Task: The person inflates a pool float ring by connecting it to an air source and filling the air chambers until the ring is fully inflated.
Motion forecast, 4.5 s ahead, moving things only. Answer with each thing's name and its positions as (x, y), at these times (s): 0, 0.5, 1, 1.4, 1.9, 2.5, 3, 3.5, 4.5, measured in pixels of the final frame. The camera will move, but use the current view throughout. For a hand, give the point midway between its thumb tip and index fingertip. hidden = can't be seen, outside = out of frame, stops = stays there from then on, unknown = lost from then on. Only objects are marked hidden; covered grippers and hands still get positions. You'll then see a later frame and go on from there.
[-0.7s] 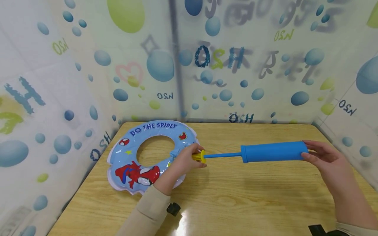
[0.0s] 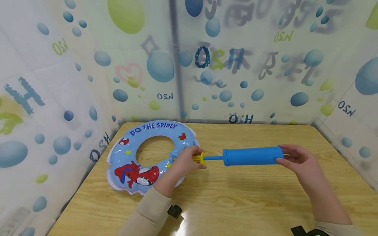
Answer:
blue hand air pump with yellow nozzle: (249, 157) (231, 157) (249, 152) (267, 153) (259, 159) (231, 161) (247, 159) (267, 159) (226, 160)
right hand: (275, 152) (254, 152) (275, 147) (296, 148) (285, 155) (253, 158) (272, 156) (295, 157) (248, 158)

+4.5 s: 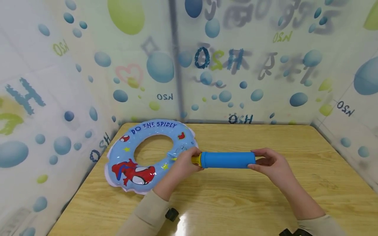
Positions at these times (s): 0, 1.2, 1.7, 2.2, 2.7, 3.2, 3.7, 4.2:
blue hand air pump with yellow nozzle: (226, 160) (265, 157) (244, 158) (228, 160) (242, 157) (257, 158) (253, 160) (229, 161)
left hand: (200, 161) (193, 159) (197, 161) (201, 162) (197, 159) (190, 159) (192, 160) (197, 162)
right hand: (248, 158) (293, 154) (269, 155) (250, 158) (267, 155) (284, 156) (279, 159) (251, 159)

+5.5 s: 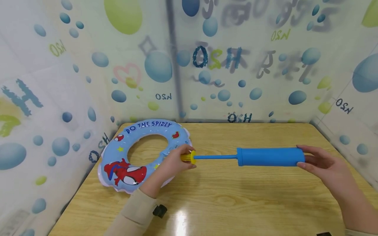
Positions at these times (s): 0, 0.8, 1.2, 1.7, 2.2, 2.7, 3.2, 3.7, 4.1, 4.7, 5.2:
blue hand air pump with yellow nozzle: (266, 157) (233, 153) (226, 152) (244, 149) (262, 144) (246, 147) (220, 151) (234, 145) (251, 144) (260, 147) (230, 149)
left hand: (192, 158) (195, 157) (196, 155) (193, 155) (188, 155) (188, 155) (192, 154) (192, 151) (189, 152) (186, 153) (193, 153)
right hand: (294, 155) (255, 147) (248, 146) (271, 143) (294, 138) (273, 141) (243, 147) (260, 139) (281, 139) (290, 142) (255, 144)

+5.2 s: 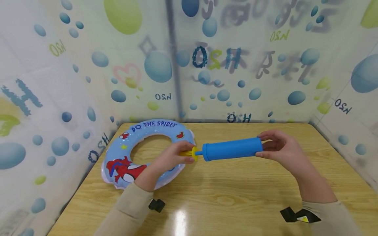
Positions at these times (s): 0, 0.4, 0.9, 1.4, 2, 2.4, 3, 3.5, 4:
blue hand air pump with yellow nozzle: (230, 149) (224, 150) (245, 145) (261, 145) (237, 147) (225, 151) (244, 146) (262, 147) (256, 149)
right hand: (255, 144) (247, 145) (273, 140) (295, 138) (262, 141) (248, 145) (272, 141) (294, 142) (286, 144)

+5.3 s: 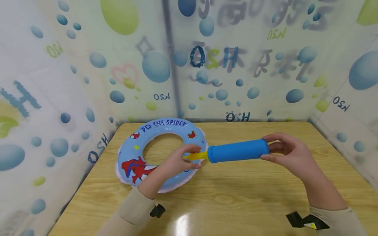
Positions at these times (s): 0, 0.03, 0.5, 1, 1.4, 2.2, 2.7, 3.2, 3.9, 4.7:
blue hand air pump with yellow nozzle: (236, 151) (236, 151) (235, 151) (234, 151) (229, 153) (222, 154) (219, 154) (219, 154) (219, 156) (225, 156)
blue Spider-Man swim ring: (162, 152) (162, 152) (162, 153) (163, 151) (170, 146) (167, 146) (170, 146) stops
left hand: (198, 157) (196, 157) (181, 164) (178, 167) (168, 165) (174, 168) (166, 163) (168, 167) (169, 165) (191, 164)
right hand: (260, 147) (259, 147) (259, 146) (258, 147) (252, 148) (244, 150) (241, 150) (241, 149) (241, 151) (250, 152)

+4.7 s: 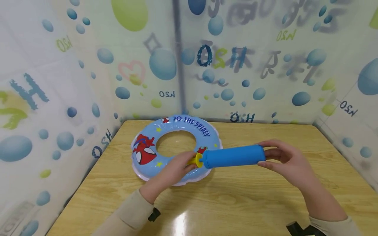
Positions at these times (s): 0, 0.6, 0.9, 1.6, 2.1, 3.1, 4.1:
blue hand air pump with yellow nozzle: (231, 157) (260, 156) (272, 157) (263, 158) (240, 158) (282, 149) (229, 155)
left hand: (196, 163) (197, 162) (196, 165) (205, 164) (209, 163) (199, 159) (199, 159)
right hand: (256, 153) (290, 151) (304, 151) (294, 154) (266, 155) (320, 141) (253, 151)

